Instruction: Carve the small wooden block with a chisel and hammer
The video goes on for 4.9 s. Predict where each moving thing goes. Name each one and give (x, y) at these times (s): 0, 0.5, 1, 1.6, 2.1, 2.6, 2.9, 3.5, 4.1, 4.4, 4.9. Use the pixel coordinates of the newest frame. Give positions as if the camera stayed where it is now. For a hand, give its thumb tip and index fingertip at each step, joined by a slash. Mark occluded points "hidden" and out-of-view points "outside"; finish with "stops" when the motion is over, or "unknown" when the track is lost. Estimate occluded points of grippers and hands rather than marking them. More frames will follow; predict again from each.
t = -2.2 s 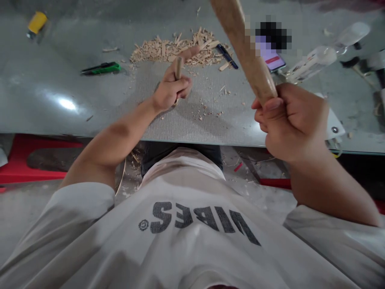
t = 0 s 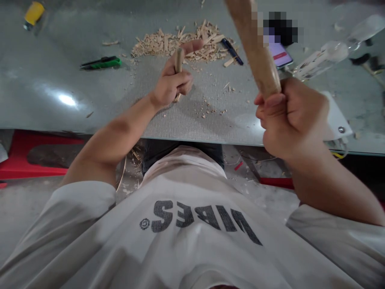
wooden-handled hammer: (250, 34) (217, 56) (219, 49) (222, 44) (216, 54) (222, 52) (217, 60) (221, 57) (218, 56) (213, 52) (212, 57)
slim chisel: (179, 71) (179, 71) (179, 70) (177, 69) (176, 71) (176, 75) (176, 75) (173, 73) (168, 69) (168, 66) (172, 68)
left hand: (190, 69)/(199, 44) (188, 69)/(193, 49) (190, 72)/(194, 50) (186, 71)/(196, 52) (187, 72)/(196, 56) (186, 78)/(194, 60) (186, 80)/(197, 64) (182, 75)/(189, 63) (177, 68)/(183, 58) (178, 63)/(183, 58) (183, 64)/(187, 57)
right hand: (266, 91)/(254, 111) (251, 100)/(248, 117) (254, 103)/(241, 115) (246, 108)/(238, 118) (246, 110)/(238, 118) (246, 113)/(235, 118) (242, 112)/(236, 120) (240, 112)/(233, 121) (241, 113)/(228, 119) (236, 111)/(227, 118) (235, 113)/(226, 120)

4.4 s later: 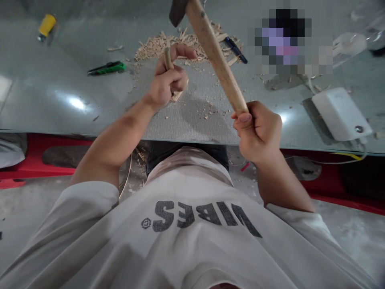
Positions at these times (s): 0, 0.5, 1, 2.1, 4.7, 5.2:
wooden-handled hammer: (214, 53) (213, 57) (210, 70) (212, 66) (219, 59) (252, 30)
slim chisel: (170, 68) (174, 70) (180, 70) stops
left hand: (180, 65)/(184, 60) (185, 66)/(189, 59) (190, 74)/(196, 59) (191, 72)/(192, 63) (196, 75)/(195, 64) (189, 78)/(191, 65)
right hand: (238, 112)/(230, 119) (237, 114)/(229, 121) (242, 108)/(241, 122) (241, 102)/(250, 119) (243, 99)/(257, 119) (255, 93)/(252, 117)

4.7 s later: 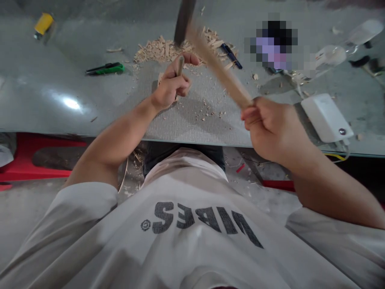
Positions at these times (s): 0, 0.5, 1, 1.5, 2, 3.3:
wooden-handled hammer: (217, 64) (246, 40) (224, 47) (212, 72) hidden (192, 45)
slim chisel: (179, 75) (179, 74) (174, 76) (177, 75) (171, 73) (171, 65)
left hand: (194, 78)/(192, 68) (187, 82)/(189, 69) (186, 74)/(190, 56) (189, 75)/(194, 56) (179, 65)/(179, 53) (182, 60)/(179, 51)
right hand: (239, 102)/(251, 121) (249, 96)/(247, 119) (249, 96)/(250, 118) (235, 104)/(247, 123) unknown

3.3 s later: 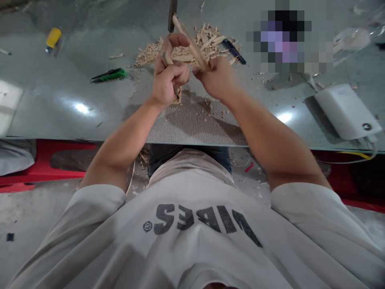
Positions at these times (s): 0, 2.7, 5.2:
wooden-handled hammer: (191, 45) (232, 42) (255, 24)
slim chisel: (170, 67) (183, 73) (182, 76)
left hand: (181, 61)/(178, 52) (192, 82)/(194, 66) (196, 80)/(199, 63)
right hand: (192, 70)/(208, 76) (257, 87)/(265, 115) (277, 77)/(266, 105)

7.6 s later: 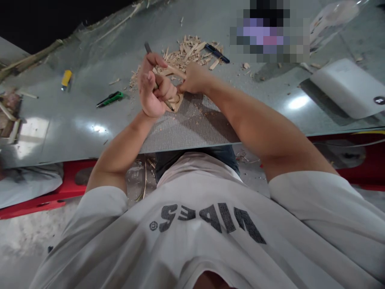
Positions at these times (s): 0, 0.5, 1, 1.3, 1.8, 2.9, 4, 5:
wooden-handled hammer: (171, 69) (172, 70) (166, 66) (183, 23) hidden (215, 45) (199, 63) (218, 51)
slim chisel: (164, 96) (166, 95) (169, 87) (171, 87) (177, 82) (173, 86) (171, 86) (175, 83)
small wooden block: (175, 101) (175, 102) (167, 109) stops
left hand: (129, 55)/(158, 70) (145, 55)/(163, 70) (170, 59)/(179, 84) (177, 75)/(188, 85) (189, 80)/(195, 61) (183, 79)/(190, 60) (182, 83)/(189, 69) (186, 80)/(195, 66)
right hand: (178, 95)/(182, 84) (176, 94)/(183, 85) (178, 91)/(184, 87) (200, 44)/(206, 65) unknown

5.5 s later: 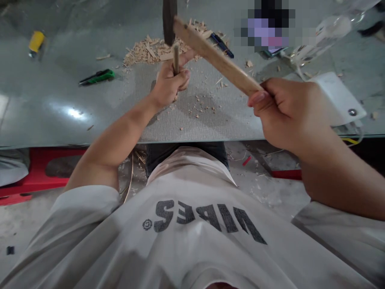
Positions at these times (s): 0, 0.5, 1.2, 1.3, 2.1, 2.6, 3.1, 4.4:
wooden-handled hammer: (211, 55) (214, 55) (244, 35) (210, 64) (213, 69) (223, 52) (216, 50) (206, 73)
left hand: (187, 68)/(198, 55) (189, 72)/(199, 58) (188, 76)/(199, 60) (189, 76)/(199, 60) (191, 78)/(197, 62) (184, 68)/(189, 54) (186, 74)/(193, 63) (190, 79)/(195, 73)
right hand: (251, 93)/(257, 111) (250, 93)/(257, 110) (251, 91)/(252, 108) (243, 96)/(249, 113) (238, 99)/(250, 115) (253, 99)/(249, 116) (244, 101)/(239, 116) (232, 108)/(243, 123)

